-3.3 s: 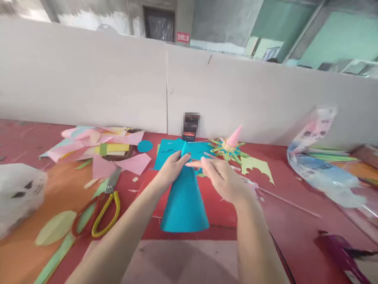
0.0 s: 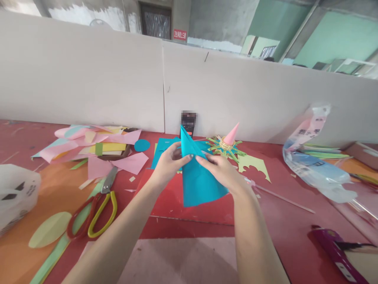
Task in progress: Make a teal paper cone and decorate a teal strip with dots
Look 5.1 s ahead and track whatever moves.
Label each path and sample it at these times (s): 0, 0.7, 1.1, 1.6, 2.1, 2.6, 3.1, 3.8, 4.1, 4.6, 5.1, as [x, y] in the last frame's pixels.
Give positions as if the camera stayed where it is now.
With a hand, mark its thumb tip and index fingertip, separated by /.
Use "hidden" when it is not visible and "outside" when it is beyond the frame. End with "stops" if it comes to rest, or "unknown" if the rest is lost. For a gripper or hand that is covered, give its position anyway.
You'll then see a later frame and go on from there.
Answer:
teal paper cone: [198, 175] [198, 178] [198, 179] [196, 179] [195, 178] [199, 186] [196, 188] [195, 188] [191, 207] [191, 215] [189, 223]
left hand: [193, 154]/[191, 145] [193, 155]/[189, 147] [194, 156]/[190, 148] [194, 156]/[190, 148] [193, 155]/[189, 148] [194, 159]/[196, 148] [195, 161]/[198, 150] [196, 160]/[198, 151] [201, 171]/[207, 162] [200, 166]/[210, 169] [202, 167]/[211, 170]

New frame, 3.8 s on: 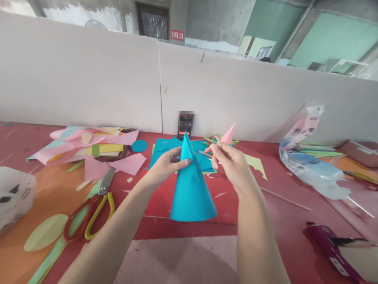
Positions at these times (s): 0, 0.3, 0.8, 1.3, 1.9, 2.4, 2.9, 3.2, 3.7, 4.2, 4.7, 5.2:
teal paper cone: [191, 188] [188, 207] [188, 215] [185, 223] [181, 215] [189, 184] [189, 181] [188, 189] [199, 164] [198, 160] [200, 155] [181, 186]
left hand: [192, 160]/[195, 151] [197, 171]/[204, 162] [197, 166]/[206, 169] [198, 166]/[207, 170] [196, 159]/[209, 172] [193, 163]/[195, 162] [187, 165]/[191, 165] [191, 169]/[192, 171] [201, 169]/[200, 160] [196, 169]/[199, 159] [195, 166]/[199, 157] [193, 166]/[195, 156]
right hand: [214, 147]/[207, 154] [205, 146]/[200, 151] [204, 151]/[198, 157] [206, 150]/[202, 158] [210, 144]/[207, 154] [219, 138]/[218, 147] [208, 150]/[206, 150] [207, 150]/[207, 153] [215, 150]/[213, 153] [223, 154]/[219, 154] [226, 153]/[224, 155] [219, 162]/[214, 162]

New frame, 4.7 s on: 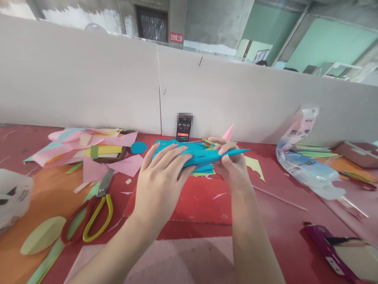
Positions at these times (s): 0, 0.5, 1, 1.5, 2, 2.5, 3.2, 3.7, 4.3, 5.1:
teal paper cone: [197, 157] [179, 187] [184, 198] [194, 201] [188, 187] [187, 180] [185, 168] [186, 165] [183, 166] [188, 181]
left hand: [192, 167]/[197, 158] [191, 167]/[193, 157] [196, 169]/[197, 167] [199, 170]/[204, 168] [196, 164]/[191, 164] [191, 162]/[189, 159] [186, 156]/[181, 152] [185, 153]/[183, 152] [183, 152]/[181, 153] [183, 151]/[183, 158]
right hand: [223, 154]/[221, 156] [217, 164]/[212, 163] [201, 149]/[193, 151] [202, 150]/[193, 152] [203, 151]/[196, 156] [196, 162]/[194, 162] [203, 155]/[202, 155] [198, 156]/[192, 156] [191, 158]/[189, 162] [192, 168]/[191, 163]

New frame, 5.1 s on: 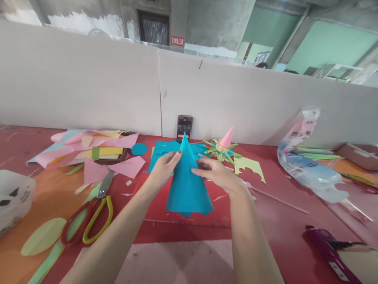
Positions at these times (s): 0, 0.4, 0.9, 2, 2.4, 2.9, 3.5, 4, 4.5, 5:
teal paper cone: [188, 183] [184, 197] [179, 225] [186, 217] [186, 216] [186, 219] [185, 222] [180, 220] [177, 220] [176, 214]
left hand: [183, 153]/[184, 160] [185, 156]/[185, 163] [193, 163]/[201, 168] [199, 174]/[184, 178] [198, 175]/[182, 177] [198, 175]/[184, 178] [198, 165]/[200, 169] [198, 166]/[200, 171] [197, 166]/[197, 173] [195, 164]/[193, 172]
right hand: [192, 169]/[191, 164] [201, 156]/[197, 161] [203, 152]/[196, 157] [197, 157]/[192, 163] [193, 159]/[191, 164] [193, 155]/[188, 163] [196, 155]/[191, 160] [199, 152]/[191, 159] [200, 150]/[193, 156] [221, 155]/[221, 148]

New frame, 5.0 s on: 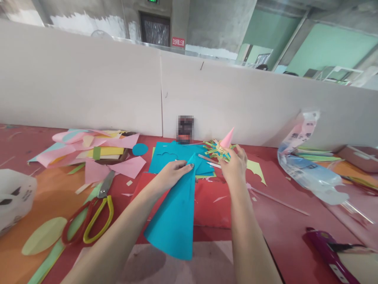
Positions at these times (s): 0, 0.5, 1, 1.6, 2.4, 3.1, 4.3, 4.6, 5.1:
teal paper cone: [176, 215] [181, 216] [181, 230] [181, 217] [181, 209] [180, 200] [179, 222] stops
left hand: [195, 165]/[193, 173] [198, 166]/[195, 174] [200, 167]/[200, 177] [196, 166]/[185, 175] unknown
right hand: [222, 156]/[221, 149] [197, 152]/[190, 156] [203, 152]/[195, 161] [194, 156]/[189, 158] [193, 156]/[191, 159] [196, 154]/[200, 161] [181, 170]/[193, 180] stops

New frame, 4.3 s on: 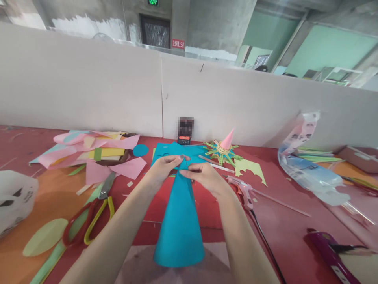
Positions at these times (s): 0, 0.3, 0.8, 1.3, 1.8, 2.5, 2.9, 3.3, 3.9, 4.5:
teal paper cone: [180, 222] [180, 223] [178, 224] [175, 214] [174, 209] [181, 193] [179, 193] [181, 189] stops
left hand: [184, 156]/[189, 159] [185, 157]/[188, 161] [184, 156]/[186, 160] [185, 156]/[184, 161] [185, 154]/[183, 162] [190, 159]/[186, 168] [187, 156]/[180, 166] [189, 160]/[178, 169] [188, 164]/[177, 171] [190, 166]/[175, 172]
right hand: [182, 171]/[194, 180] [182, 171]/[195, 180] [181, 171]/[194, 181] [182, 167]/[193, 177] [183, 166]/[190, 176] [195, 155]/[206, 167] [193, 158]/[196, 166] [197, 156]/[200, 165] [196, 158]/[199, 166] [197, 158]/[196, 164]

